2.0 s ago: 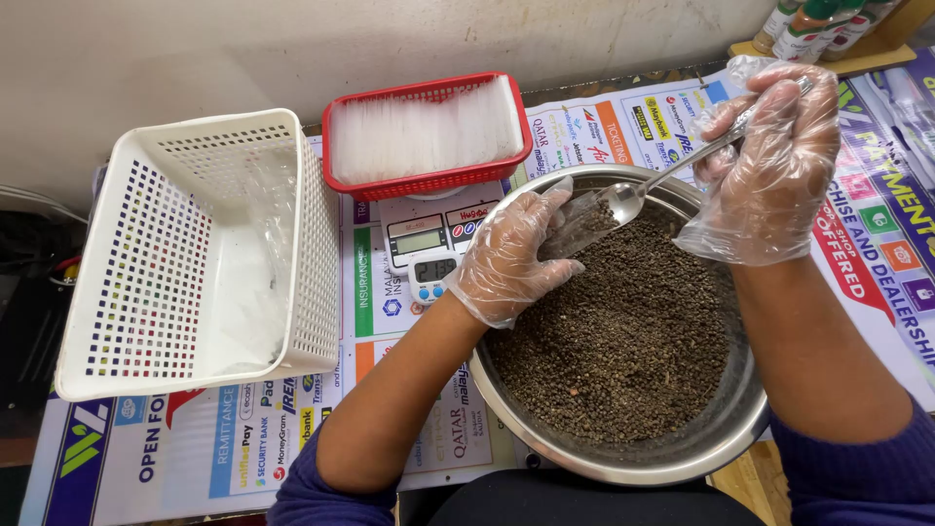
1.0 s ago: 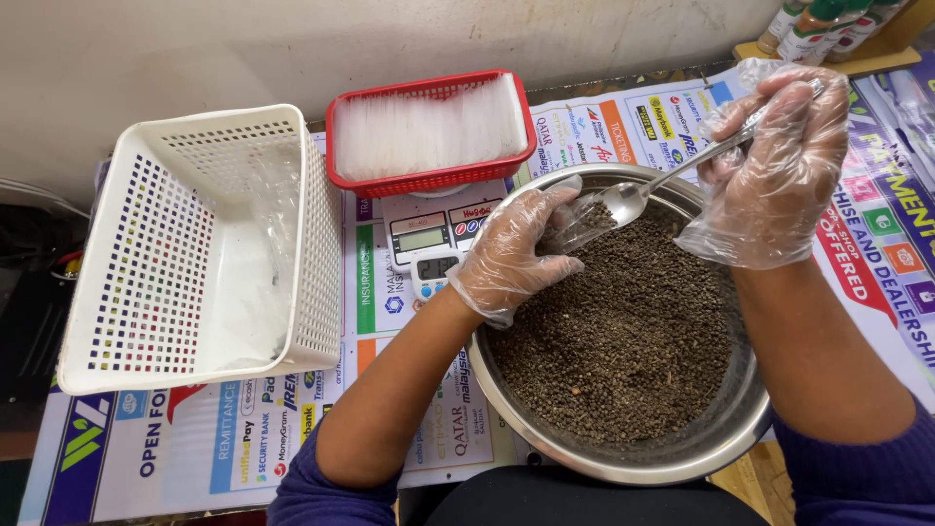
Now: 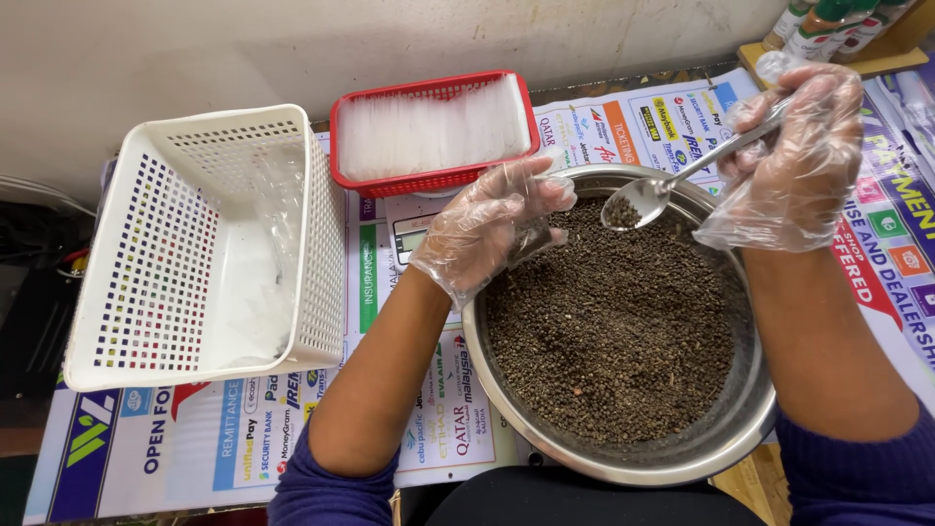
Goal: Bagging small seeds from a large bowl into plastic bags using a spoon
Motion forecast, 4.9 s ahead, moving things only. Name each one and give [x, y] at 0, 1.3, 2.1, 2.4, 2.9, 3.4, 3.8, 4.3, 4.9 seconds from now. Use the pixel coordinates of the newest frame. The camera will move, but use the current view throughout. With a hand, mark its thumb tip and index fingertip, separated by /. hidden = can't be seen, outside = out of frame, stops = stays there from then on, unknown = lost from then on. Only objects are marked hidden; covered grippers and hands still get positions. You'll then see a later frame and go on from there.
metal spoon: [698, 162] [614, 205] [615, 201] [614, 201] [613, 204] [611, 207] [613, 204] [611, 204] [638, 211]
small clear plastic bag: [523, 216] [133, 247] [261, 263] [262, 268] [255, 265] hidden hidden hidden hidden
small clear plastic bag: hidden hidden hidden hidden hidden hidden hidden [460, 84] [584, 219]
left hand: [521, 202]/[549, 161] [91, 251]/[101, 238] [246, 253]/[232, 261] [258, 254]/[253, 270] [192, 220]/[198, 226] [461, 165]/[448, 148] [433, 144]/[439, 103] [443, 109]/[445, 113] [562, 227]/[573, 237]
right hand: [824, 73]/[790, 81] [625, 165]/[618, 188] [624, 164]/[616, 182] [618, 163]/[614, 186] [619, 172]/[614, 186] [617, 176]/[609, 183] [617, 175]/[612, 179] [618, 170]/[607, 177] [650, 146]/[645, 160]

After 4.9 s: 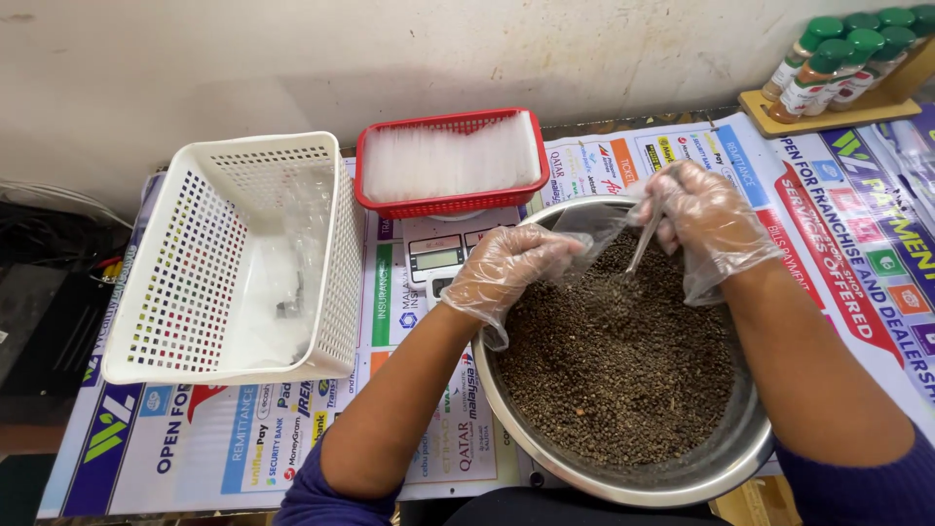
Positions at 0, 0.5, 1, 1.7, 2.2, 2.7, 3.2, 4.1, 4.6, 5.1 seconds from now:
metal spoon: [644, 238] [712, 196] [715, 193] [702, 196] [687, 203] [692, 206] [692, 203] [727, 187] [650, 223] [644, 227]
small clear plastic bag: [592, 241] [588, 244] [591, 254] [592, 264] [591, 273] [590, 276] [586, 276] [588, 255] [586, 249] [579, 256]
left hand: [571, 247]/[581, 257] [571, 263]/[560, 264] [576, 274]/[563, 273] [583, 271]/[569, 278] [580, 257]/[583, 272] [579, 260]/[582, 275] [578, 258]/[582, 272] [565, 268]/[557, 260] [566, 253]/[553, 248] [566, 275]/[563, 266]
right hand: [656, 178]/[650, 191] [787, 135]/[771, 136] [804, 138]/[786, 134] [788, 133]/[763, 137] [755, 141]/[737, 151] [761, 138]/[747, 145] [765, 136]/[748, 143] [829, 132]/[810, 131] [665, 178]/[656, 184] [654, 190]/[647, 193]

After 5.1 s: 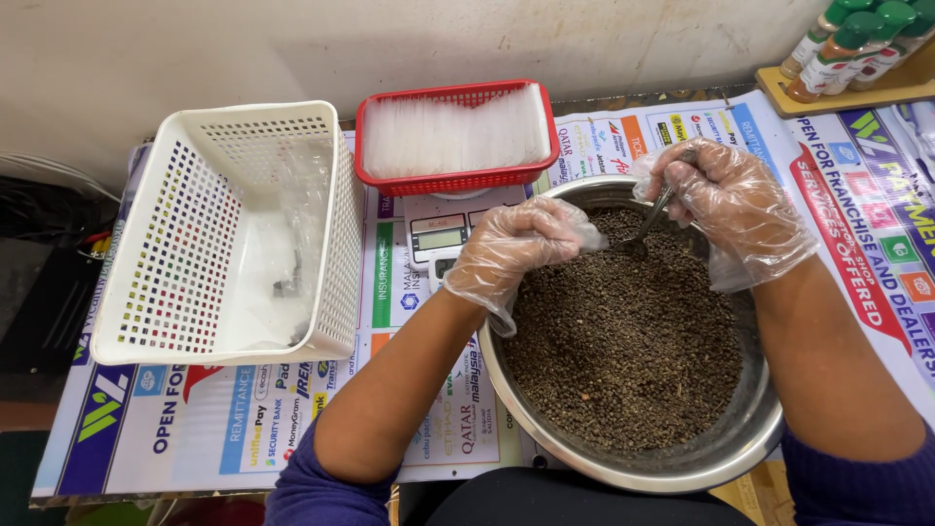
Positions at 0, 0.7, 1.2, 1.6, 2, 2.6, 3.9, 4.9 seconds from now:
small clear plastic bag: [590, 238] [591, 252] [251, 204] [253, 245] [270, 248] [271, 262] hidden hidden
left hand: [577, 258]/[573, 249] [576, 249]/[578, 256] [283, 206]/[254, 201] [234, 225]/[219, 228] [267, 248]/[265, 226] [242, 266]/[264, 233] [439, 166]/[451, 176] [439, 149]/[425, 128]

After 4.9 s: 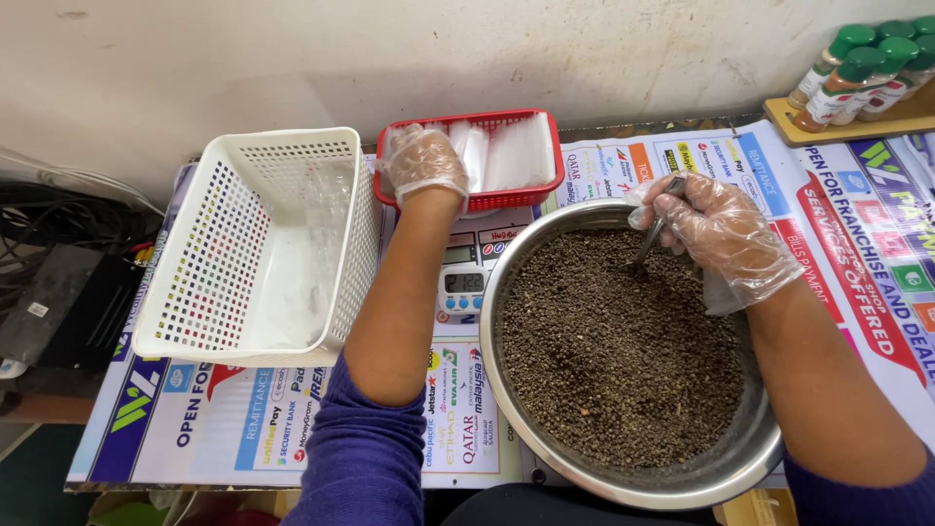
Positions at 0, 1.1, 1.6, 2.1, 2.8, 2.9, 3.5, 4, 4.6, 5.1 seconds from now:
metal spoon: [652, 237] [651, 234] [689, 204] [736, 198] [697, 211] [663, 226] [696, 206] [670, 253] [649, 245] [743, 198]
small clear plastic bag: hidden [459, 112] [599, 227] [607, 238] [605, 247] [599, 254] [602, 233] [586, 228] [580, 224] [588, 231]
left hand: [453, 171]/[441, 152] [457, 138]/[435, 142] [584, 231]/[597, 217] [589, 248]/[580, 242] [591, 237]/[594, 244] [591, 237]/[598, 241] [594, 260]/[590, 198] [583, 245]/[570, 187] [570, 240]/[565, 182] [570, 246]/[570, 189]
right hand: [657, 200]/[649, 200] [653, 201]/[644, 201] [752, 151]/[735, 165] [858, 195]/[838, 166] [779, 182]/[751, 184] [714, 194]/[694, 195] [767, 166]/[771, 164] [695, 181]/[690, 185] [687, 186]/[689, 176] [849, 163]/[844, 140]

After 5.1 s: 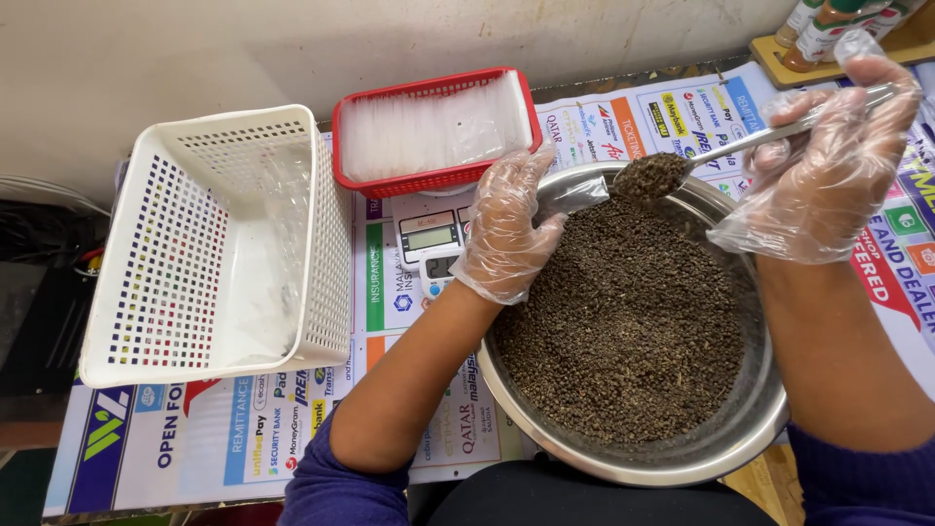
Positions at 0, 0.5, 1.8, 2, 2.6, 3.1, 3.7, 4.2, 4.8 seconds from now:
metal spoon: [738, 145] [709, 159] [738, 148] [737, 147] [721, 152] [706, 162] [634, 211] [629, 211] [638, 202]
small clear plastic bag: [573, 194] [589, 206] [506, 186] [559, 197] [577, 206] [507, 178] [528, 187] [410, 221] [156, 259]
left hand: [554, 212]/[551, 150] [581, 237]/[578, 167] [502, 236]/[553, 154] [562, 235]/[556, 163] [569, 238]/[567, 170] [523, 213]/[551, 134] [521, 184]/[530, 183] [393, 224]/[428, 205] [172, 274]/[156, 196]
right hand: [855, 97]/[850, 71] [799, 95]/[799, 82] [861, 91]/[847, 69] [869, 90]/[849, 64] [828, 90]/[818, 81] [800, 85]/[795, 80] [643, 178]/[635, 182] [642, 180]/[632, 178] [654, 163]/[650, 165]

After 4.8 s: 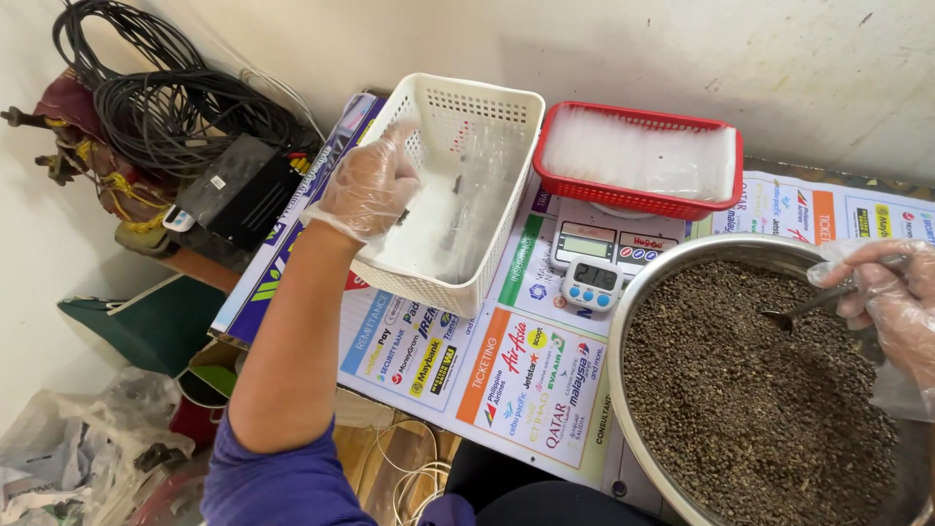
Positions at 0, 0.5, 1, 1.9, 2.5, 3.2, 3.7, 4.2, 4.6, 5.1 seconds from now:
metal spoon: [825, 295] [825, 298] [825, 298] [824, 300] [828, 294] [827, 299] [831, 302] [838, 299] [834, 301] [894, 290]
small clear plastic bag: [400, 168] [424, 229] [430, 237] [430, 235] [428, 151] [448, 148] [462, 148] stops
small clear plastic bag: hidden hidden hidden hidden hidden hidden hidden hidden [685, 140] [785, 262]
left hand: [404, 185]/[421, 121] [417, 222]/[428, 231] [428, 223]/[438, 232] [430, 219]/[433, 225] [413, 115]/[409, 137] [418, 107]/[421, 120] [624, 213]/[610, 191] [690, 183]/[662, 154] [642, 166]/[669, 155] [770, 269]/[762, 264]
right hand: [865, 263]/[857, 264] [865, 265]/[859, 266] [861, 268]/[850, 271] [858, 270]/[849, 268] [861, 269]/[851, 265] [857, 273]/[852, 268] [857, 282]/[848, 272] [861, 276]/[855, 271] [857, 277]/[853, 272] outside

